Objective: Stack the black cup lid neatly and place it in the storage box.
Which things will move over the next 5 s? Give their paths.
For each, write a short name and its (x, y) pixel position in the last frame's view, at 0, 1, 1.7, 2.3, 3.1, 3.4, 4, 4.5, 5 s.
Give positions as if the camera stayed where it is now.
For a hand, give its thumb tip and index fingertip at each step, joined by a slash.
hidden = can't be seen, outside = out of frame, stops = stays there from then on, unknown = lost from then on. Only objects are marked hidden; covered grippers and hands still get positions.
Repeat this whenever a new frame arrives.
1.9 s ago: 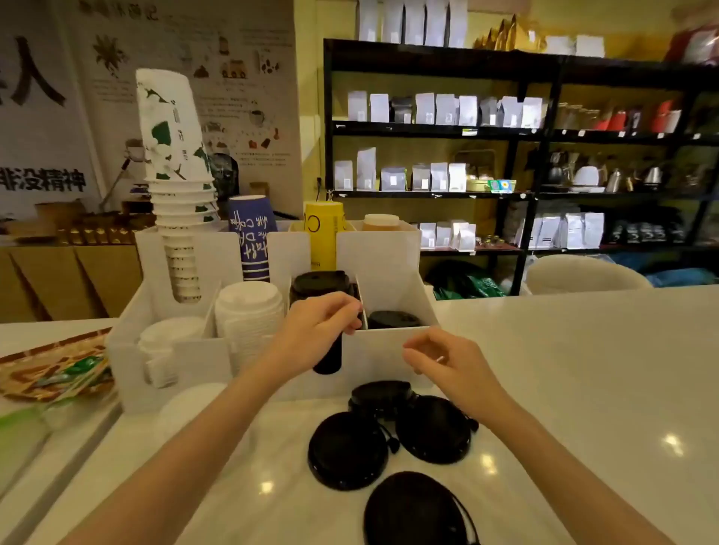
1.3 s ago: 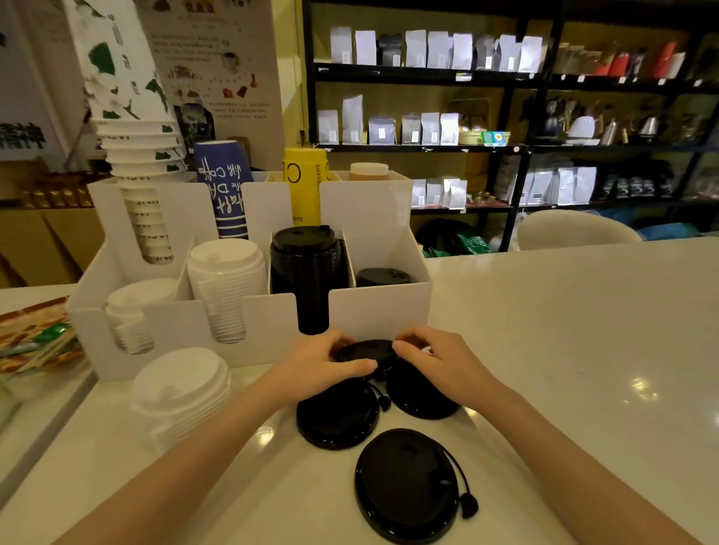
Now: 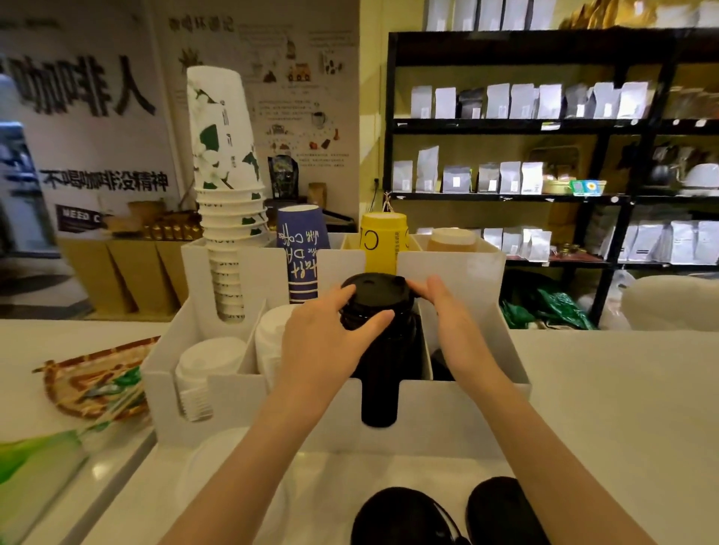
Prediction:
black cup lid: (375, 293) (380, 313) (378, 319) (378, 319) (378, 319) hidden hidden hidden hidden
black cup lid: (508, 517) (508, 517) (508, 517) (518, 524) (483, 388) (428, 312) (383, 298) (380, 304) (376, 309)
left hand: (391, 306)/(356, 268) (385, 325)/(364, 299) (503, 413)/(489, 343) outside/(515, 488) (499, 435)/(478, 351) (441, 348)/(417, 280) (394, 316)/(371, 278) (389, 320)/(368, 283) (383, 325)/(368, 289)
right hand: (430, 277)/(402, 273) (418, 298)/(401, 318) (527, 412)/(543, 351) (581, 522)/(565, 532) (550, 374)/(512, 353) (481, 288)/(455, 270) (430, 288)/(423, 264) (427, 293)/(415, 273) (416, 309)/(405, 286)

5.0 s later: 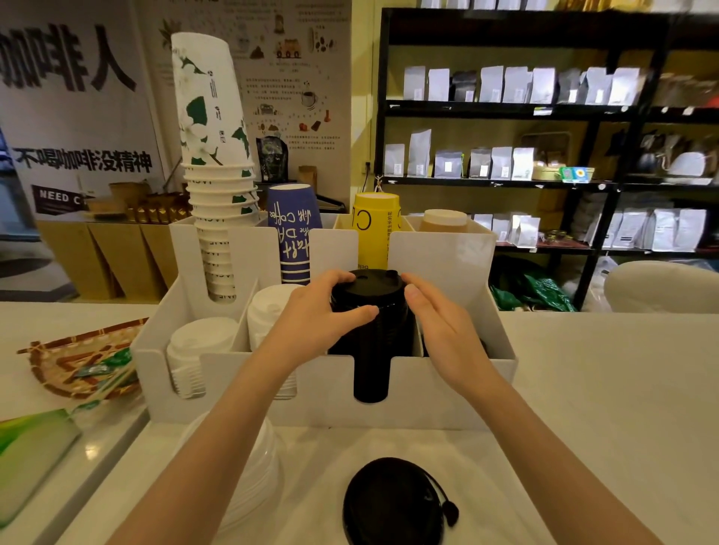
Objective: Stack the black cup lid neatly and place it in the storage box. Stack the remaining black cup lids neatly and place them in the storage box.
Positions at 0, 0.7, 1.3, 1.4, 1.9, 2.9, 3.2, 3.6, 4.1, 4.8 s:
black cup lid: (393, 507) (393, 507) (394, 501) (394, 497) (395, 478) (380, 262) (373, 274) (372, 280) (371, 285) (369, 292)
left hand: (376, 303)/(361, 268) (392, 333)/(374, 282) outside/(390, 442) outside/(389, 451) outside/(389, 442) (402, 284)/(365, 240) (391, 292)/(360, 252) (384, 292)/(359, 257) (377, 296)/(360, 263) (445, 454)/(446, 381)
right hand: (408, 287)/(398, 265) (404, 351)/(424, 284) (438, 469)/(415, 449) (441, 478)/(416, 462) (441, 467)/(412, 437) (437, 244)/(406, 234) (420, 261)/(392, 252) (417, 269)/(388, 264) (412, 282)/(388, 289) (451, 427)/(461, 344)

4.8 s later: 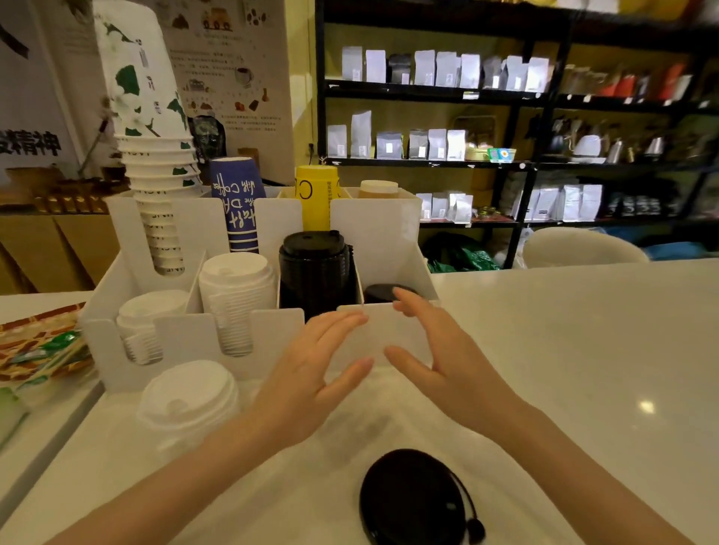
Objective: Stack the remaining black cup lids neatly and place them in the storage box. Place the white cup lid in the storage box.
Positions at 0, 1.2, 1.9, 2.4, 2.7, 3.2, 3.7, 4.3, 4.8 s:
black cup lid: (412, 502) (400, 439) (332, 215) (319, 227) (317, 234) (318, 236) (317, 241) stops
left hand: (377, 358)/(378, 311) (408, 500)/(401, 402) (355, 228)/(317, 193) (333, 235)/(308, 205) (324, 239)/(302, 212) (335, 240)/(308, 211) (329, 255)/(306, 222) (297, 273)/(267, 220) (224, 431)/(144, 339)
right hand: (383, 343)/(389, 281) (421, 483)/(410, 415) (362, 220)/(360, 200) (354, 219)/(334, 222) (352, 225)/(328, 221) (348, 231)/(329, 218) (350, 230)/(330, 241) (304, 247)/(320, 198) (208, 395)/(210, 333)

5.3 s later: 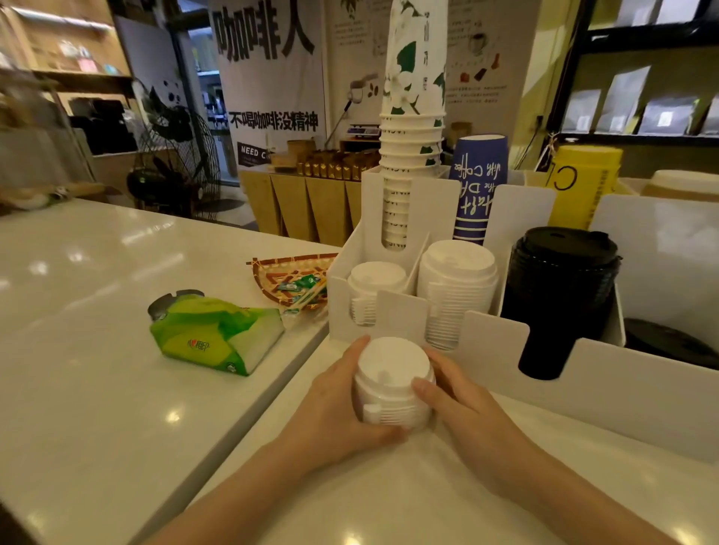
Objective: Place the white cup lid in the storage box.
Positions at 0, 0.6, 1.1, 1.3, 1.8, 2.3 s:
stack of white cup lids: (393, 382) (375, 253) (380, 245) (380, 258) stops
left hand: (411, 437)/(371, 327) (386, 299)/(357, 214) (387, 269)/(364, 217) (387, 277)/(367, 234) (376, 292)/(369, 240) (387, 285)/(376, 230)
right hand: (414, 385)/(403, 346) (399, 217)/(395, 204) (397, 222)/(397, 213) (399, 233)/(399, 233) (396, 239)/(401, 245) (415, 238)/(408, 216)

